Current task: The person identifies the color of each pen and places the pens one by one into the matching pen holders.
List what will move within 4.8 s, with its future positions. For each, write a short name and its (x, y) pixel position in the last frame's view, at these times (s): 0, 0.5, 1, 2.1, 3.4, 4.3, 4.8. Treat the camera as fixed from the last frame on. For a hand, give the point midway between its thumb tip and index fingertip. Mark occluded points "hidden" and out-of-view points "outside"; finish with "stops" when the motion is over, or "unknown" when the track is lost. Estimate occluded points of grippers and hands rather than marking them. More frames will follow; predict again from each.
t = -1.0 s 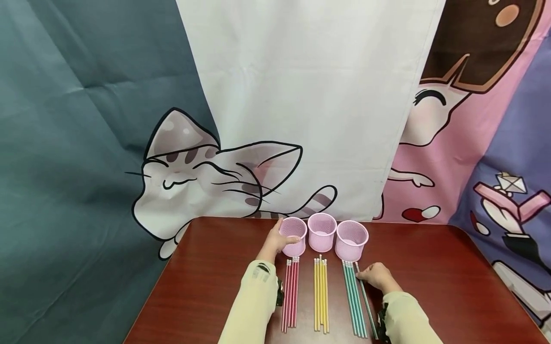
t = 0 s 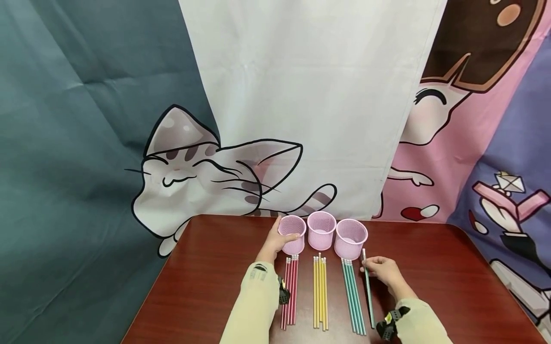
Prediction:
green pencil: (368, 289) (378, 272) (386, 243) (372, 211) (368, 210) (364, 214) (363, 221)
right hand: (365, 266) (374, 249) (383, 218) (378, 191) (380, 198) (376, 204) (377, 212)

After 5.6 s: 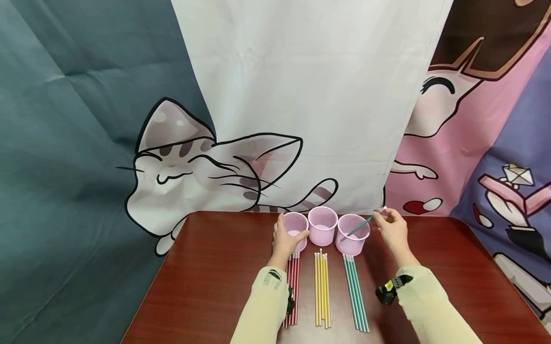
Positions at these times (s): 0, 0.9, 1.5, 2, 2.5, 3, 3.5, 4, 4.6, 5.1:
green pencil: (361, 293) (361, 293) (361, 293) (361, 293) (361, 293) (361, 293) (361, 292) (363, 293) (365, 293) (371, 288)
right hand: (377, 214) (378, 218) (378, 218) (386, 230) (365, 257) (358, 267) (360, 269) (360, 272) (362, 270) (367, 263)

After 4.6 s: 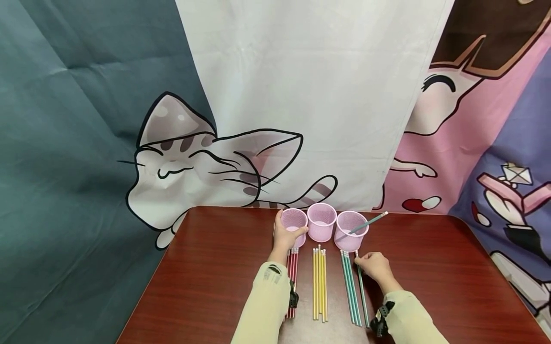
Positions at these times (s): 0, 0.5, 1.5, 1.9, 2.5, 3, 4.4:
green pencil: (362, 289) (368, 284) (368, 271) (369, 267) (369, 261) (370, 253) (376, 222)
right hand: (360, 266) (365, 259) (370, 244) (369, 241) (370, 234) (371, 226) (381, 198)

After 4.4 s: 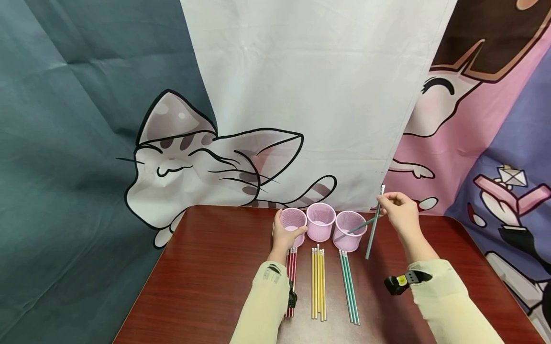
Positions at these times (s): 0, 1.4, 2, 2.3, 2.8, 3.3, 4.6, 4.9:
green pencil: (375, 222) (366, 213) (360, 220) stops
right hand: (381, 198) (379, 197) (375, 212) (373, 216) (373, 218) (375, 214) (376, 217) (366, 227)

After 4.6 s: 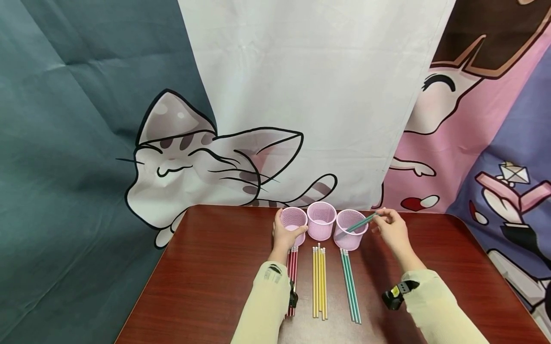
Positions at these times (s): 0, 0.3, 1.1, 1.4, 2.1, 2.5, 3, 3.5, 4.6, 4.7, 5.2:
green pencil: (354, 286) (354, 286) (354, 286) (354, 286) (356, 287) (356, 287) (359, 286) (361, 282) (359, 262) (359, 260) (362, 247)
right hand: (377, 215) (367, 225) (354, 259) (353, 265) (355, 268) (355, 268) (356, 266) (356, 260) (354, 238) (355, 237) (360, 226)

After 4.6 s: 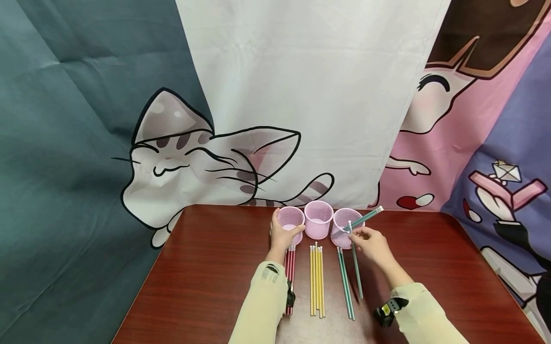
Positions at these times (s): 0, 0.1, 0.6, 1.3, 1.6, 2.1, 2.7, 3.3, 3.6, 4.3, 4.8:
green pencil: (356, 260) (356, 258) (359, 245) (361, 234) (363, 226) (364, 214) (363, 208) (358, 219) stops
right hand: (351, 237) (352, 235) (357, 225) (361, 217) (365, 209) (369, 200) (373, 196) (369, 211) (370, 217) (376, 220) (375, 223)

